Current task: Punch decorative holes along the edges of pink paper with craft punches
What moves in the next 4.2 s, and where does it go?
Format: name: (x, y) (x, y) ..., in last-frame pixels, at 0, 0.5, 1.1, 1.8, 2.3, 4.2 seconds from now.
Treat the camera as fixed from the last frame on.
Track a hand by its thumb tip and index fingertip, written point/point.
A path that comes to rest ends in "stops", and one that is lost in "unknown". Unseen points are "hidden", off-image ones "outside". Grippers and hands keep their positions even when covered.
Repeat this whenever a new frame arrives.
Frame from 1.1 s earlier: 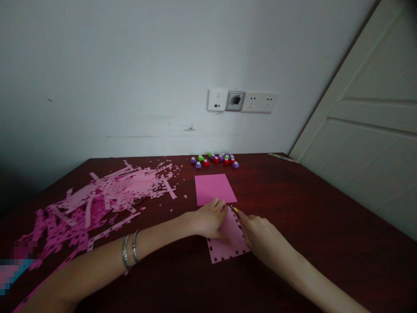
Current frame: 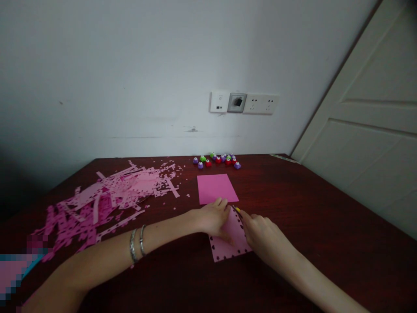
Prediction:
yellow utility knife: (239, 211) (239, 212) (237, 213) (241, 218) (243, 223) (270, 244)
right hand: (250, 224)/(239, 213) (250, 225)/(238, 213) (250, 230)/(238, 216) (254, 236)/(240, 221) (258, 243)/(243, 226) (297, 283)/(270, 251)

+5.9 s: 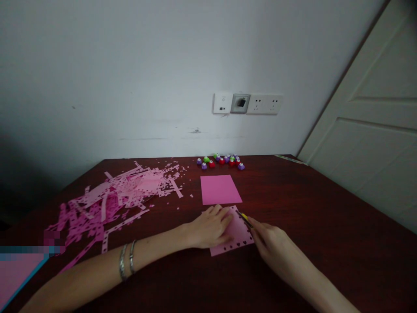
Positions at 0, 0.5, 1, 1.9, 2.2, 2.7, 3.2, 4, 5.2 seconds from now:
yellow utility knife: (246, 218) hidden hidden (243, 216) (245, 220) (250, 230) (255, 240) (262, 251) (265, 225)
left hand: (233, 240)/(234, 217) (233, 239)/(236, 215) (235, 240)/(237, 213) (236, 241)/(237, 213) (236, 242)/(238, 214) (235, 241)/(236, 214) (237, 242)/(237, 213) (238, 243)/(236, 212) (231, 237)/(229, 224)

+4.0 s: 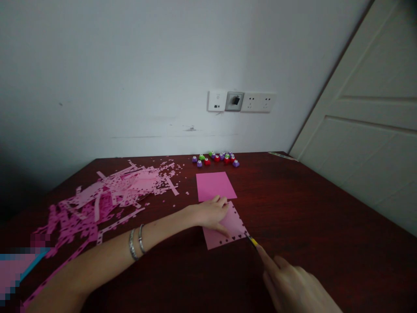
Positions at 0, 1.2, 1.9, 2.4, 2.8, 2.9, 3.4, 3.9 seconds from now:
yellow utility knife: (255, 243) (258, 219) (245, 213) (237, 210) (236, 211) (236, 211) (237, 213) (241, 221)
left hand: (232, 236)/(231, 207) (226, 231)/(224, 220) (227, 225)/(228, 210) (227, 225)/(229, 208) (229, 226)/(230, 208) (229, 227)/(230, 208) (230, 227)/(231, 208) (231, 230)/(231, 206)
right hand: (276, 273)/(255, 251) (272, 235)/(257, 219) unknown

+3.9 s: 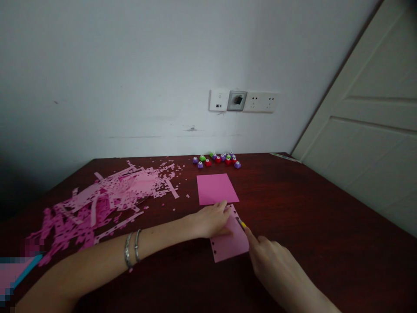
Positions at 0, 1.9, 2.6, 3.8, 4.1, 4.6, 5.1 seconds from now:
light pink paper sheet: (229, 235) (230, 234) (234, 242) (229, 233) (228, 233) (223, 221) (222, 192)
yellow utility knife: (244, 226) (282, 258) (253, 208) hidden hidden (111, 196) (111, 196)
left hand: (233, 236)/(233, 210) (235, 238)/(233, 211) (245, 191)/(243, 196) unknown
right hand: (262, 249)/(244, 231) (306, 294)/(278, 256) (247, 208)/(244, 197) (232, 217)/(224, 209) (229, 213)/(222, 208) (226, 208)/(228, 205) (223, 184)/(221, 179)

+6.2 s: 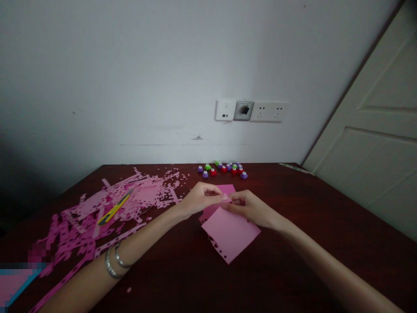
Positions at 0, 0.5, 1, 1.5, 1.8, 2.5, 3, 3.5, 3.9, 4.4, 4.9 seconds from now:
light pink paper sheet: (230, 230) (234, 235) (232, 226) (225, 201) (222, 192) (219, 195) (216, 191) (215, 176) (222, 172) (226, 229) (222, 217)
left hand: (229, 199)/(228, 201) (229, 202)/(227, 203) (220, 190)/(218, 190) (218, 192)/(216, 195) (208, 179)/(207, 181) (207, 182)/(206, 183) (204, 179)/(204, 180) (200, 170)/(200, 172) (206, 173)/(205, 174) (245, 227)/(247, 203) (236, 202)/(226, 206)
right hand: (223, 205)/(225, 213) (221, 210)/(225, 219) (225, 202)/(229, 210) (236, 181)/(240, 197) (239, 180)/(233, 181) (237, 188)/(236, 195) (237, 190)/(238, 198) (238, 185)/(232, 193) (235, 189)/(236, 192) (248, 219)/(246, 223) (244, 197)/(243, 204)

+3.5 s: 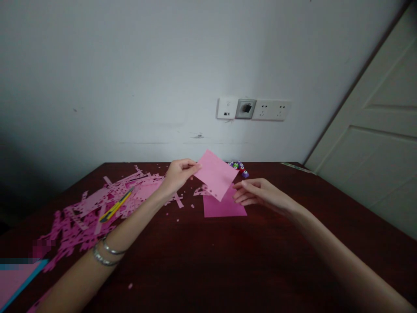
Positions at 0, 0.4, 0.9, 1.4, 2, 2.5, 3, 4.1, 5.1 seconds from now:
light pink paper sheet: (216, 174) (223, 170) (227, 227) (223, 214) (218, 208) (235, 208) (237, 204) (235, 206) (232, 204)
pink punched paper strip: hidden hidden hidden (202, 217) (198, 215) (215, 221) (208, 208) (207, 205) (210, 203)
left hand: (201, 168)/(201, 170) (207, 171)/(206, 172) (246, 225)/(248, 201) (237, 199)/(227, 204) (231, 194)/(222, 198) (228, 194)/(225, 196) (220, 184)/(219, 189) (217, 179)/(219, 185) (216, 175)/(218, 181)
right hand: (240, 184)/(233, 191) (236, 187)/(237, 190) (249, 218)/(247, 221) (246, 195)/(245, 202) (250, 193)/(242, 185) (245, 195)/(251, 203) (248, 192)/(251, 198) (246, 191)/(249, 196) (245, 190)/(247, 195)

